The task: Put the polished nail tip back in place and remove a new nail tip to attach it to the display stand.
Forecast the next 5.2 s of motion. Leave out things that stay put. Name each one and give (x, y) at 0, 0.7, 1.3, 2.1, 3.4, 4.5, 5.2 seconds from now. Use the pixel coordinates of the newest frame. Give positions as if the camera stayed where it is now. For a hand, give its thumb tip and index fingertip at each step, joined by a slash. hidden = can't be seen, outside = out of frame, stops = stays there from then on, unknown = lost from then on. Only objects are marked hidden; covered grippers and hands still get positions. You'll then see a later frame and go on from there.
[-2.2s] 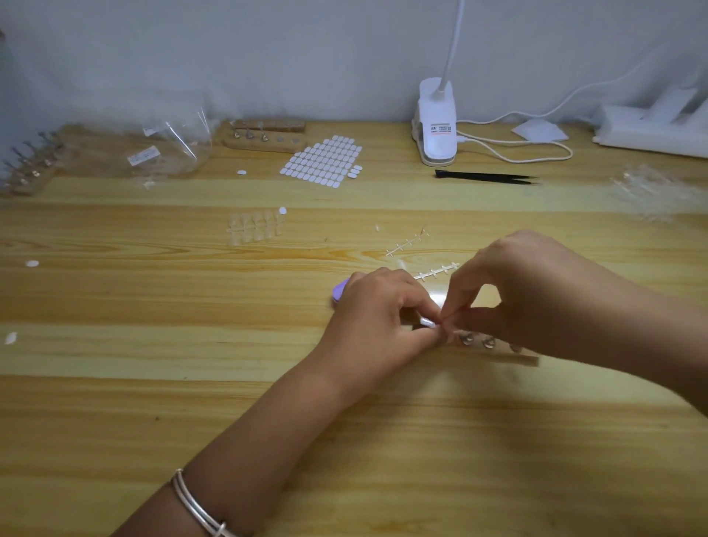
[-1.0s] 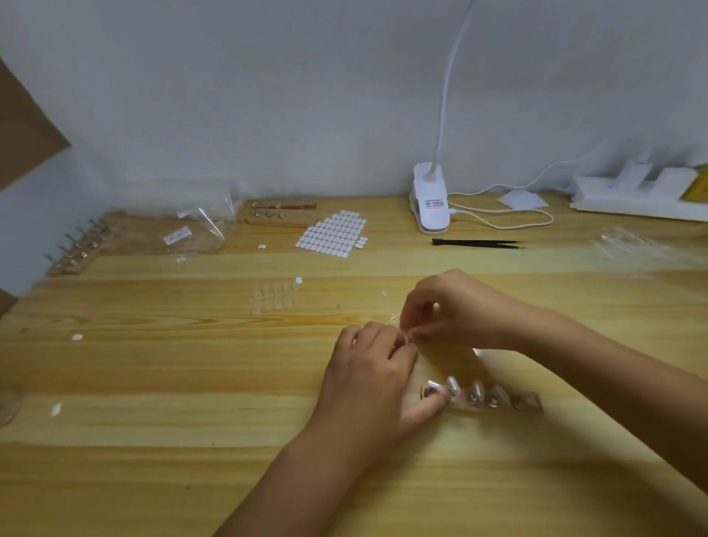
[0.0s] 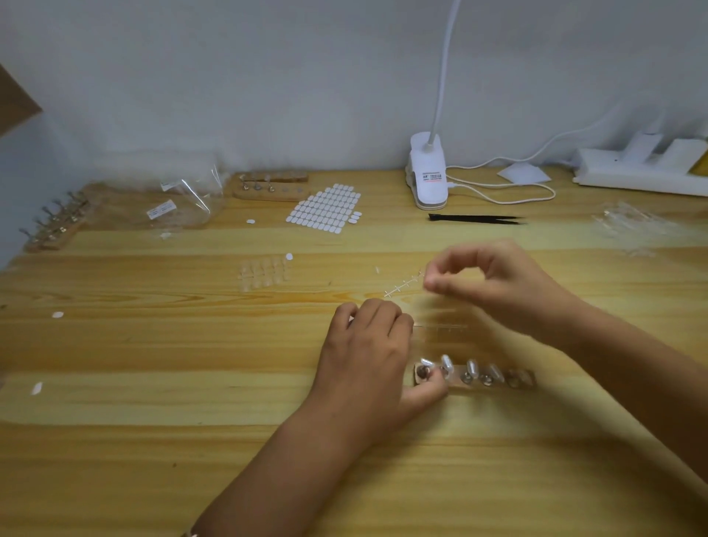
clear nail tip: (426, 279) (430, 361) (422, 362) hidden (429, 364) stops
clear plastic nail tip sprue: (439, 326) (422, 326) (422, 326) (422, 326) (422, 326) (387, 288) (626, 214)
clear plastic nail tip sprue: (403, 286) (403, 286) (403, 286) (403, 286) (392, 281) (405, 292) (620, 218)
left hand: (440, 364)/(406, 340) (432, 368)/(422, 362) (433, 367)/(422, 363) (441, 366)/(426, 360) (427, 367)/(426, 365) (380, 301)/(381, 284) (376, 314)/(364, 301)
right hand: (420, 288)/(426, 291) (440, 352)/(426, 351) (428, 361)/(420, 356) (406, 372)/(405, 362) (405, 290)/(399, 282) (416, 287)/(412, 286) (623, 228)/(629, 217)

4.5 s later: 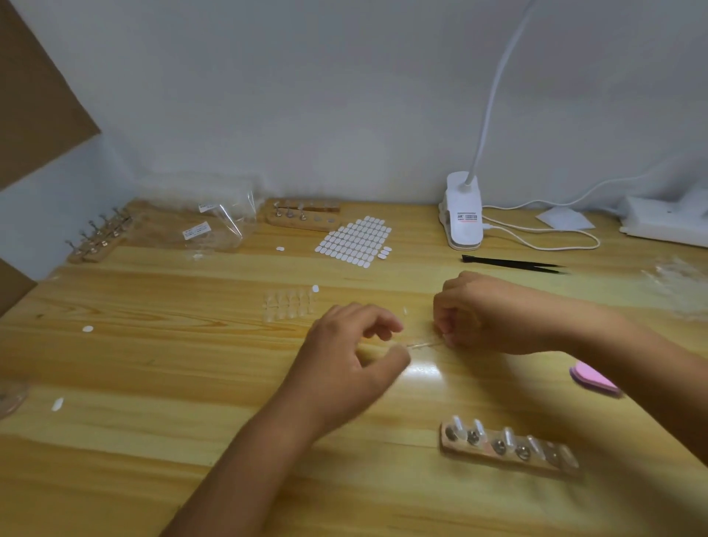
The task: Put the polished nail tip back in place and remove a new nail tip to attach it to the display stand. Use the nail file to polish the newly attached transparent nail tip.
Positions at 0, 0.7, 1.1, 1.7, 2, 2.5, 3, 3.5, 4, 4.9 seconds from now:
purple and pink nail buffer: hidden (372, 373) (480, 410) (607, 414) (625, 408) (591, 455) (594, 455) (578, 465) (599, 448) (586, 438)
metal peg with clear nail tip: (553, 454) (553, 454) (553, 454) (555, 452) (552, 454) (545, 460) (575, 474) (572, 491) (564, 474) (557, 470)
clear plastic nail tip sprue: (421, 345) (689, 278) hidden hidden hidden hidden hidden hidden hidden hidden
clear plastic nail tip sprue: (435, 341) (676, 279) hidden hidden hidden hidden hidden hidden hidden hidden
left hand: (410, 353)/(412, 332) (403, 362)/(391, 347) (501, 443)/(473, 380) (578, 467)/(571, 453) (583, 456)/(567, 469) (542, 458)/(568, 461) (602, 507)/(622, 454) (591, 514)/(603, 468) (590, 517)/(591, 470) (581, 506)/(578, 457)
right hand: (446, 334)/(442, 333) (680, 289)/(687, 277) (537, 421)/(502, 372) (601, 434)/(598, 400) (611, 433)/(621, 399) (583, 486)/(596, 442) (600, 491)/(603, 435) (585, 479)/(597, 436) (613, 465)/(611, 421) (604, 454)/(609, 422)

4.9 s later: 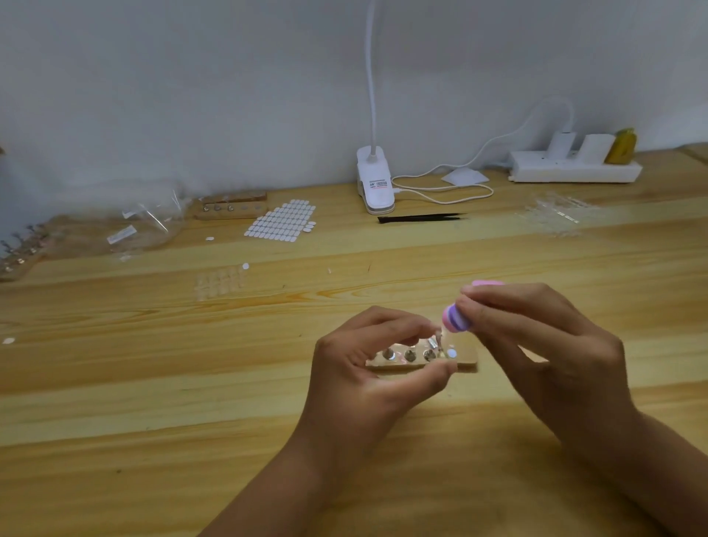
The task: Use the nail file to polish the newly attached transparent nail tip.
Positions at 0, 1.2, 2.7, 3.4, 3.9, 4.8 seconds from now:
purple and pink nail buffer: (457, 318) (447, 336) (468, 323) (449, 330) (448, 334) (459, 326)
left hand: (451, 363)/(444, 327) (439, 363)/(438, 323) (456, 366)/(453, 325) (453, 361)/(458, 325) (452, 366)/(455, 326) (457, 369)/(453, 332)
right hand: (473, 329)/(467, 298) (456, 333)/(428, 322) (496, 317)/(468, 295) (461, 323)/(453, 313) (471, 327)/(457, 317) (485, 321)/(471, 312)

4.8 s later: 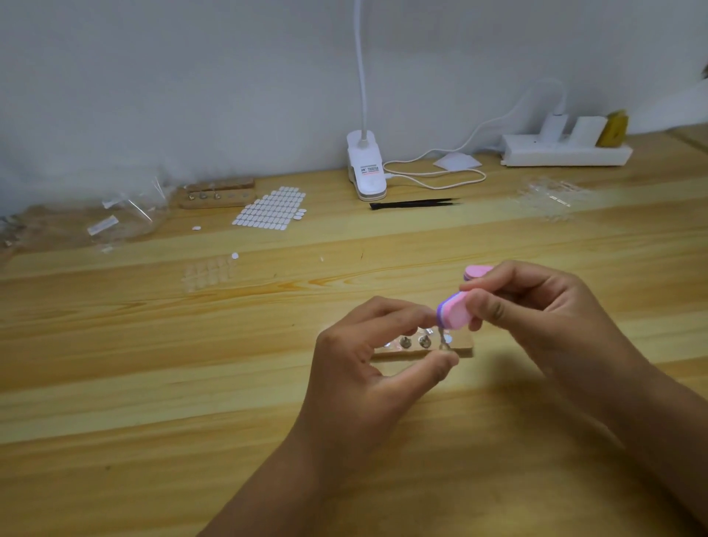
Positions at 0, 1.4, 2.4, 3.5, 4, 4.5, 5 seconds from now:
purple and pink nail buffer: (456, 310) (480, 279) (468, 303) (448, 342) (484, 287) (483, 319) (483, 319)
metal peg with clear nail tip: (442, 337) (430, 305) (433, 320) hidden (431, 320) (442, 326) (448, 336)
left hand: (454, 354)/(449, 317) (424, 320)/(441, 294) (426, 318)/(450, 339) (426, 326)/(451, 362) (422, 318)/(437, 356) (437, 329)/(452, 338) (426, 342)/(422, 322)
right hand: (483, 305)/(468, 296) (507, 276)/(477, 262) (502, 299)/(484, 279) (482, 328)/(458, 314) (502, 278)/(484, 270) (449, 338)/(439, 319) (456, 338)/(441, 327)

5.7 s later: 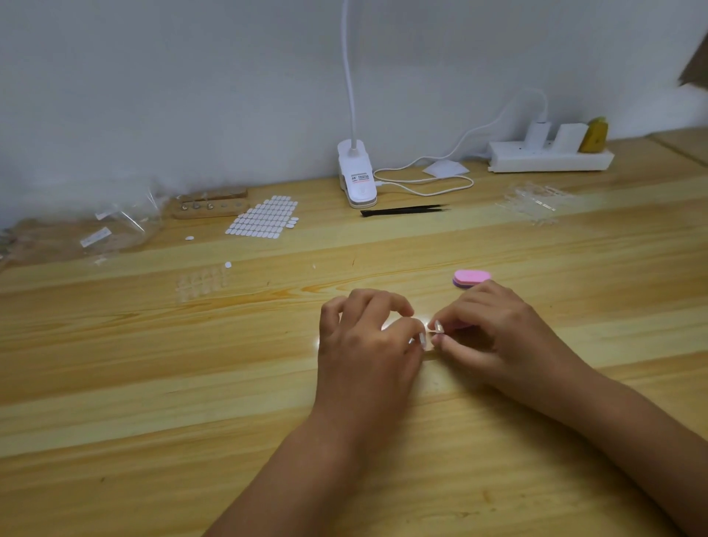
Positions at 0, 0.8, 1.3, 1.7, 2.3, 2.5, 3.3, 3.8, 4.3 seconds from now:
purple and pink nail buffer: (460, 313) (449, 302) (461, 295) (452, 312) (441, 320) (448, 320) (441, 327) (448, 339) (443, 335)
metal peg with clear nail tip: (423, 338) (404, 315) (404, 310) (409, 320) (423, 327) (413, 323) (409, 319) (411, 320) (417, 324)
left hand: (417, 335)/(420, 341) (405, 327)/(416, 310) (409, 319)/(420, 318) (414, 328)/(426, 330) (424, 332)/(439, 330) (414, 329)/(429, 328) (415, 324)/(426, 323) (414, 329)/(427, 326) (418, 330)/(433, 329)
right hand: (433, 340)/(435, 335) (456, 320)/(445, 286) (480, 306)/(454, 260) (443, 328)/(454, 293) (433, 339)/(453, 303) (445, 336)/(456, 303) (439, 341)/(446, 320) (437, 348)/(460, 316) (441, 345)/(450, 312)

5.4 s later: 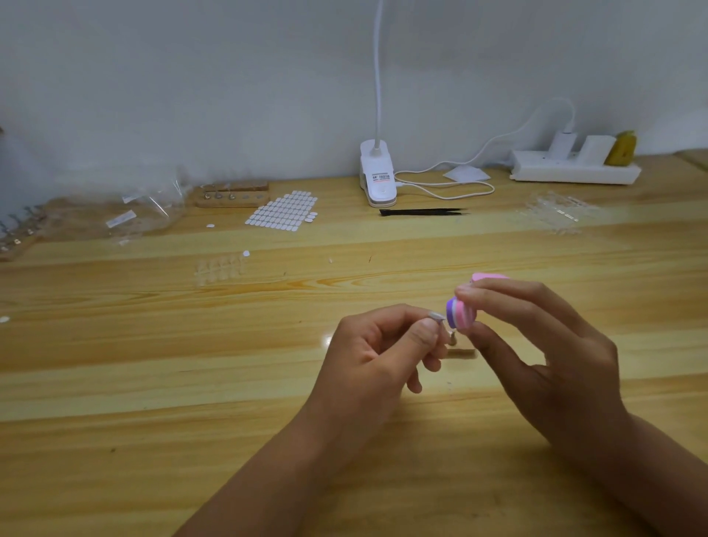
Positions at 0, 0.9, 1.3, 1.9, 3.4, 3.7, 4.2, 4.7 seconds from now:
purple and pink nail buffer: (460, 313) (450, 335) (462, 329) (464, 333) (489, 318) (510, 320) (482, 312) (462, 315)
left hand: (429, 323)/(452, 342) (446, 330)/(464, 344) (437, 324)/(456, 330) (438, 322)/(451, 321) (432, 311)/(448, 311) (426, 307)/(445, 304) (437, 316)/(451, 322) (435, 317)/(456, 329)
right hand: (467, 322)/(465, 289) (457, 331)/(459, 301) (464, 338)/(464, 320) (462, 336)/(476, 320) (479, 326)/(505, 299) (491, 334)/(523, 292) (480, 328)/(471, 290) (473, 324)/(461, 307)

